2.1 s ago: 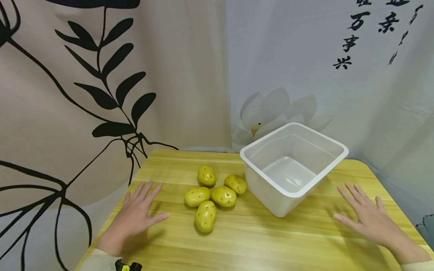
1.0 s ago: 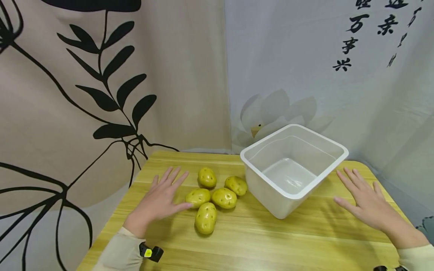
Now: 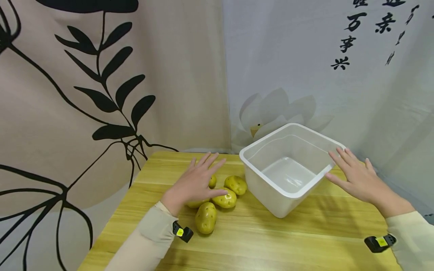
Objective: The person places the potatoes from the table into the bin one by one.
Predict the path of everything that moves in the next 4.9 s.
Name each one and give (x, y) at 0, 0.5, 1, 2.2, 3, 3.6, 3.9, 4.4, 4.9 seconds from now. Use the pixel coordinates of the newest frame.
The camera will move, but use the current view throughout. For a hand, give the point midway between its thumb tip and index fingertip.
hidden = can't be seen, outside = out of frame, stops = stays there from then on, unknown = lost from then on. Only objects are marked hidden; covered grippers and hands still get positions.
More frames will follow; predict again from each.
white plastic bin: (291, 169) (291, 169) (291, 169) (291, 169) (292, 169) (294, 171) (293, 173) (292, 176) (295, 181)
left hand: (222, 174) (241, 169) (256, 163) (265, 156) (266, 158) (269, 164) (271, 168) (278, 180) (288, 193)
right hand: (325, 163) (320, 153) (310, 146) (306, 140) (308, 140) (312, 138) (310, 138) (303, 137) (298, 140)

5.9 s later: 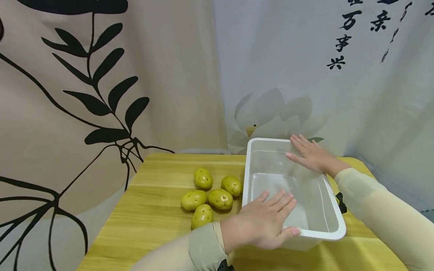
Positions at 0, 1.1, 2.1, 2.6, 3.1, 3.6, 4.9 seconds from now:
left hand: (294, 214) (298, 225) (244, 196) (215, 193) (202, 203) (204, 208) (212, 216)

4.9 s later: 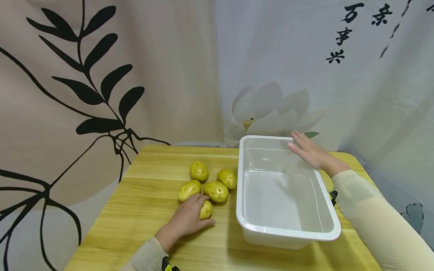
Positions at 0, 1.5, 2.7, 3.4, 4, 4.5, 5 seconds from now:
yellow potato: (203, 209) (206, 196) (242, 170) (265, 171) (279, 178) (281, 183) (282, 183)
left hand: (208, 209) (211, 193) (245, 171) (265, 175) (276, 184) (285, 187) (286, 186)

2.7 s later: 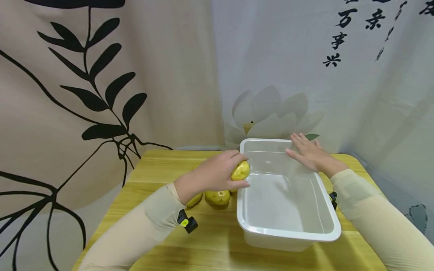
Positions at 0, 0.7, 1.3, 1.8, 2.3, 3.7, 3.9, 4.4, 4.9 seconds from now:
yellow potato: (239, 170) (263, 172) (277, 179) (279, 183) (281, 184) (286, 202) (287, 204) (287, 214) (287, 214)
left hand: (245, 172) (265, 177) (276, 186) (284, 188) (286, 187) (289, 209) stops

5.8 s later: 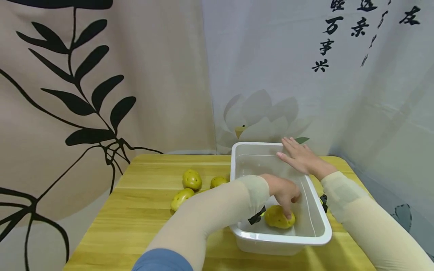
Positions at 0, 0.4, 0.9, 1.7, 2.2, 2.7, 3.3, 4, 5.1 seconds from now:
left hand: (287, 211) (288, 208) (282, 204) (275, 198) (271, 189) (255, 177) (227, 166) (204, 166) (186, 180)

